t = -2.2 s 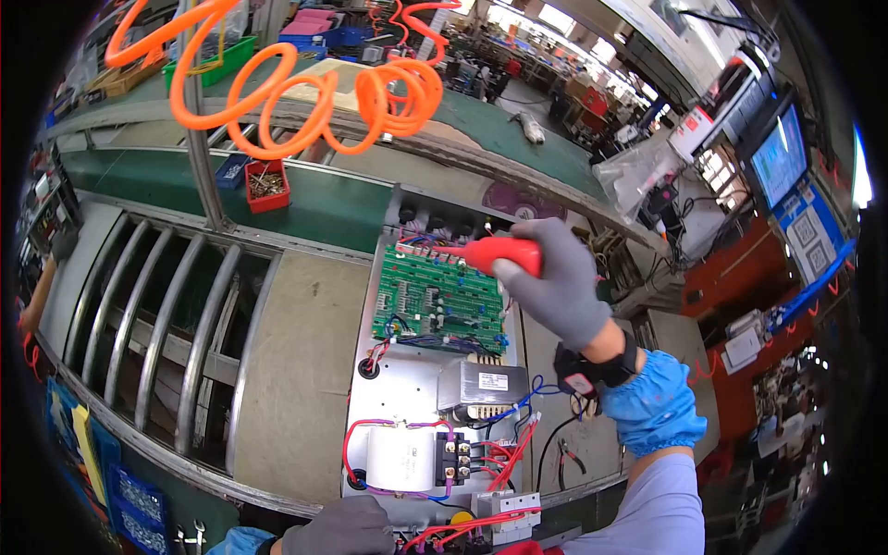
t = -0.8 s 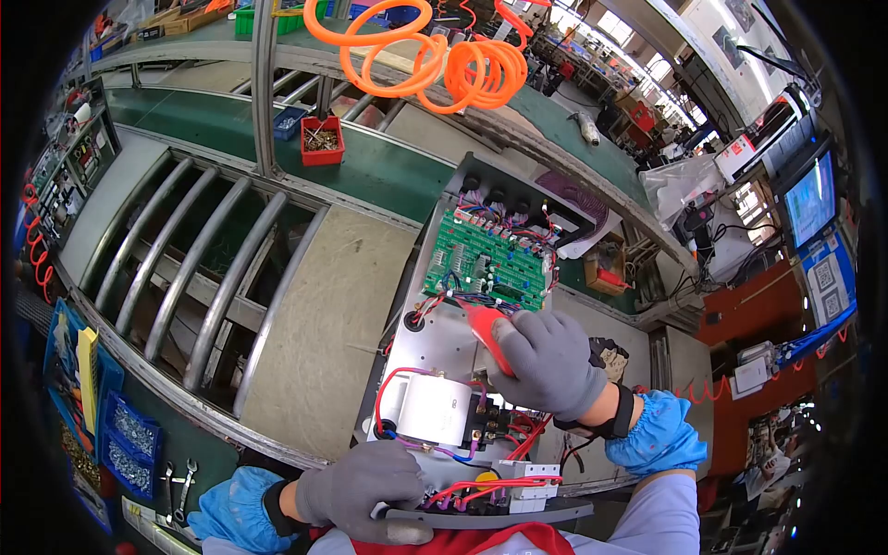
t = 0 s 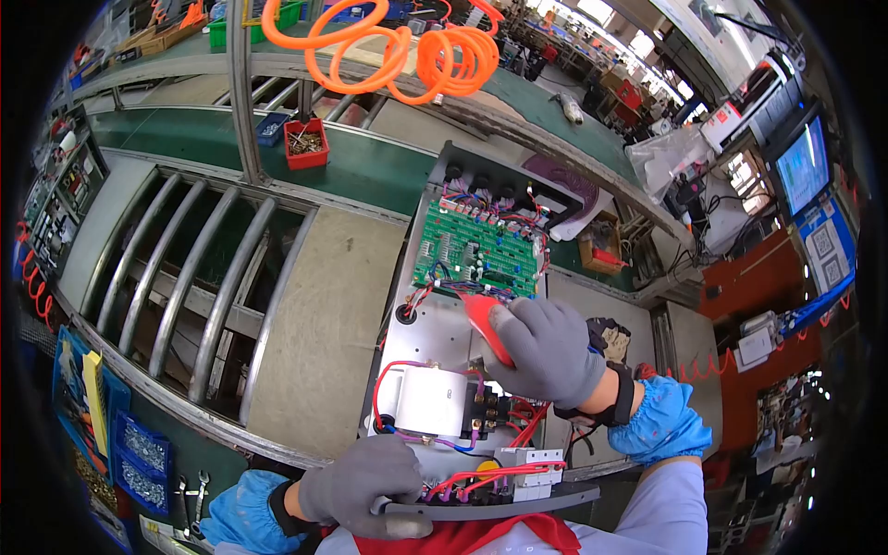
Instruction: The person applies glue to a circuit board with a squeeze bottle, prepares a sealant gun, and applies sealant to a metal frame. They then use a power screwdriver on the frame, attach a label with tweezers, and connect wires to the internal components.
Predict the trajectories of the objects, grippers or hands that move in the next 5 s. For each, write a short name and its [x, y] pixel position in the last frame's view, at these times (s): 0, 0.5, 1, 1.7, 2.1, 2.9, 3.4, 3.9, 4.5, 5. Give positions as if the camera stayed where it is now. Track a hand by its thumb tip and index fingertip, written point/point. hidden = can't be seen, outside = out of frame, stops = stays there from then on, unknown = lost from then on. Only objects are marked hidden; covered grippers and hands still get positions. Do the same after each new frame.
red squeeze bottle: [487, 321] [472, 316] [471, 315] [453, 314] [441, 316] [450, 319] [468, 318] [657, 394] [614, 389] [609, 397]
left hand: [429, 529]/[395, 506] [422, 528]/[399, 502] [430, 528]/[396, 505] [426, 527]/[394, 501] [428, 532]/[392, 501] [429, 531]/[392, 501] [428, 531]/[393, 502] [412, 525]/[402, 498] [347, 479]/[350, 478] [351, 492]/[365, 487]
right hand: [496, 348]/[495, 315] [483, 345]/[480, 314] [485, 345]/[480, 311] [468, 352]/[455, 316] [455, 351]/[442, 321] [465, 354]/[457, 322] [477, 352]/[475, 319] [680, 410]/[669, 401] [616, 395]/[623, 394] [748, 200]/[748, 184]

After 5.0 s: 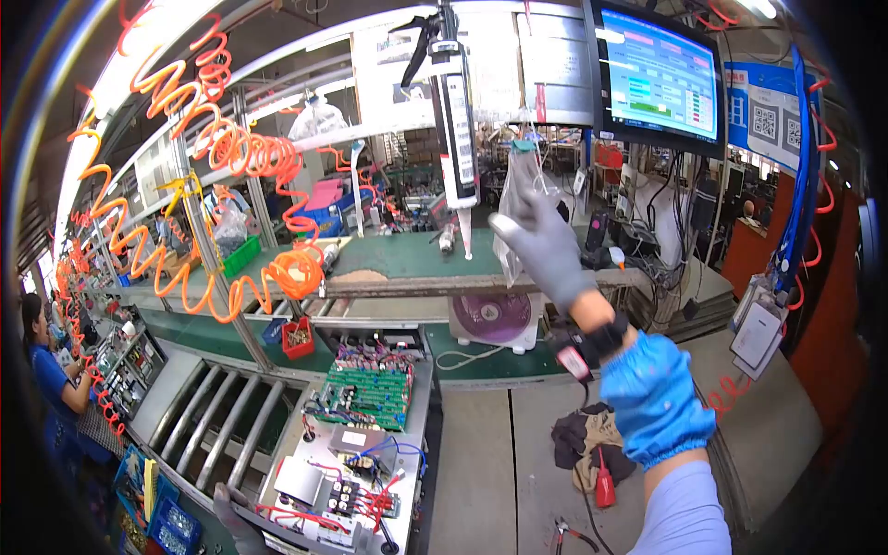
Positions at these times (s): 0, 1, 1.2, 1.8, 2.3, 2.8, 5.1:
sealant gun with white nozzle: [452, 111] [516, 344] [575, 502] outside [667, 543] outside hidden
left hand: [213, 486]/[234, 501] [248, 463]/[209, 413] [499, 528]/[561, 462] outside outside/[640, 537] outside unknown
right hand: [495, 223]/[523, 197] [585, 419]/[593, 375] [658, 493]/[675, 461] unknown

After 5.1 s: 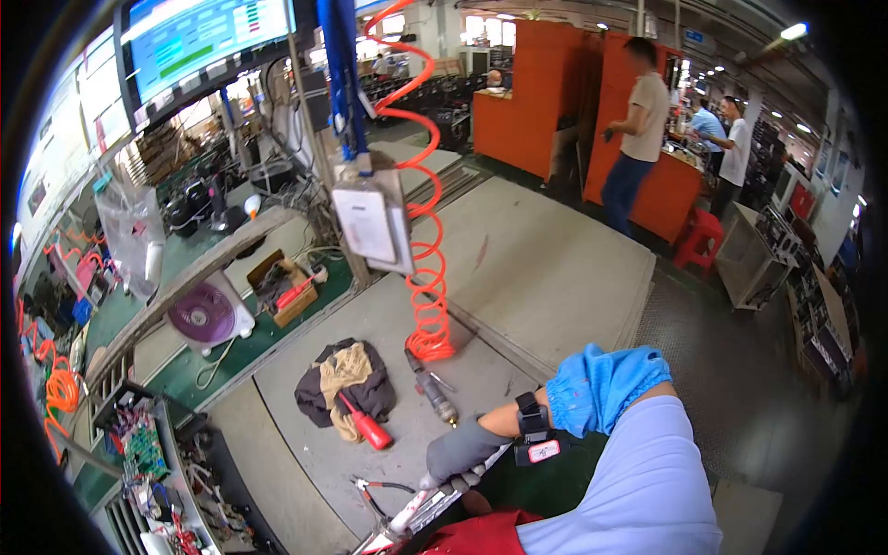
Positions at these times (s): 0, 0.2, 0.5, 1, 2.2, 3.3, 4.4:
sealant gun with white nozzle: hidden [376, 545] outside [352, 487] hidden [342, 475] [329, 481]
pneumatic screwdriver with coiled orange hose: [433, 391] [433, 391] [433, 391] [431, 386] [391, 431] [455, 334] [421, 330]

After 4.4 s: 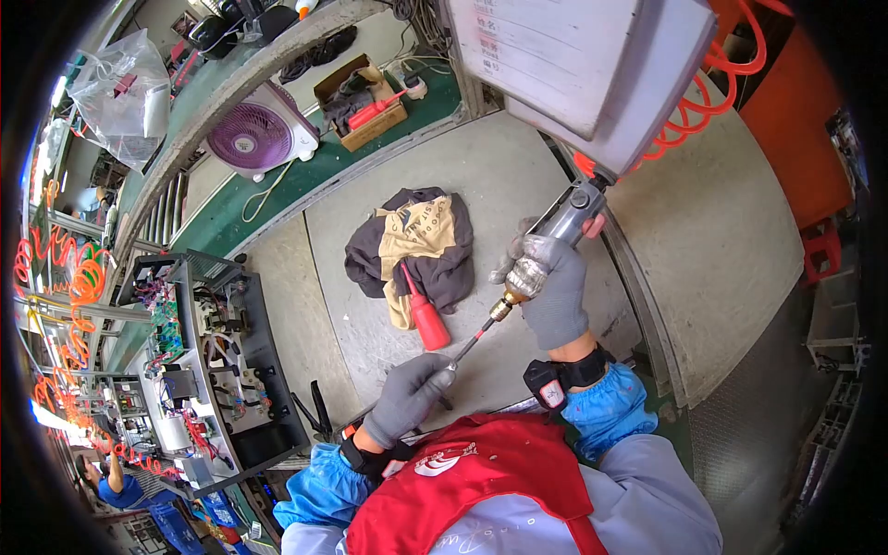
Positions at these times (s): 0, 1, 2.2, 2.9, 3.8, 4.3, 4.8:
pneumatic screwdriver with coiled orange hose: [547, 247] [551, 253] [548, 248] [547, 246] [561, 255] [554, 263] [550, 261]
left hand: [449, 376]/[450, 368] [462, 373]/[460, 363] [465, 373]/[463, 364] [470, 373]/[465, 365] [476, 378]/[470, 366] [458, 391]/[456, 381] [449, 386]/[449, 376]
right hand: [534, 243]/[522, 226] [534, 272]/[515, 233] [526, 252]/[519, 241] [529, 256]/[519, 235] [541, 271]/[532, 245] [529, 276]/[523, 251] [534, 273]/[524, 248]

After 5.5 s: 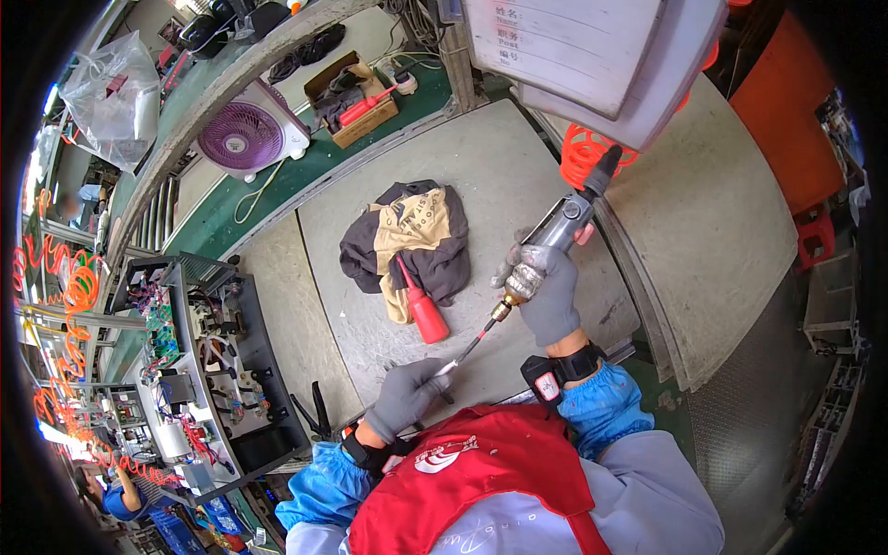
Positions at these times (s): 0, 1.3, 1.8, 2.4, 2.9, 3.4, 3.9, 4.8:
pneumatic screwdriver with coiled orange hose: [547, 244] [552, 243] [555, 256] [561, 242] [552, 247] [545, 242] [551, 243] [575, 242]
right hand: [530, 255]/[518, 234] [532, 258]/[522, 232] [540, 281]/[523, 243] [547, 249]/[534, 230] [538, 260]/[525, 235] [541, 272]/[510, 239] [542, 270]/[516, 238] [561, 254]/[545, 222]

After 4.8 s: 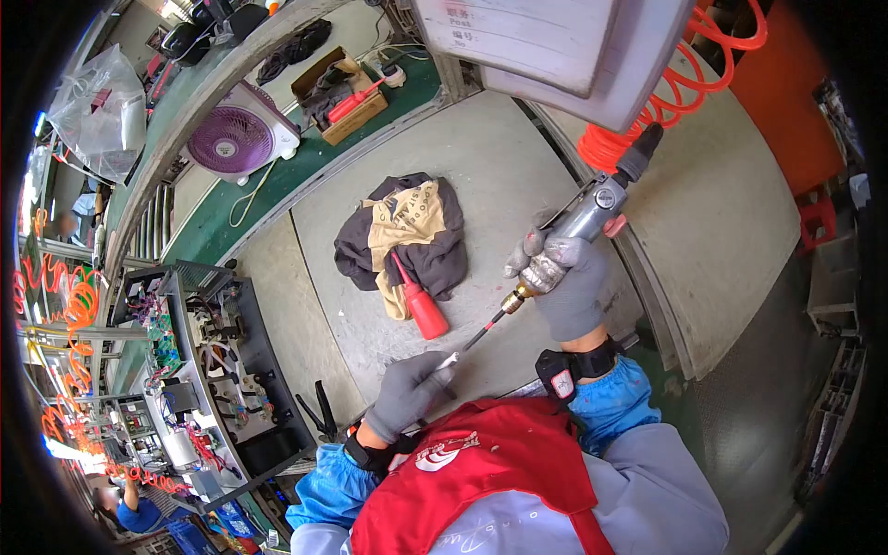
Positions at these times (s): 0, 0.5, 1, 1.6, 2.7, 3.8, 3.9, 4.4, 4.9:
sealant gun with white nozzle: [351, 427] [351, 428] [353, 430] [354, 430] [370, 403] stops
pneumatic screwdriver with coiled orange hose: [572, 232] [564, 234] [562, 233] [565, 235] [527, 229] [492, 273] [488, 275] [461, 288] [512, 256]
left hand: [451, 373]/[451, 363] [454, 373]/[453, 362] [454, 373]/[454, 362] [457, 371]/[455, 364] [469, 342]/[464, 338] [461, 306]/[462, 296] [460, 293]/[451, 263] [479, 297]/[465, 265] [326, 404]/[320, 391]
right hand: [558, 245]/[540, 212] [544, 249]/[530, 221] [545, 251]/[531, 223] [550, 252]/[531, 228] [505, 251]/[516, 248] [483, 313]/[488, 301] [481, 320]/[482, 305] [460, 335]/[464, 311] [521, 287]/[531, 271]

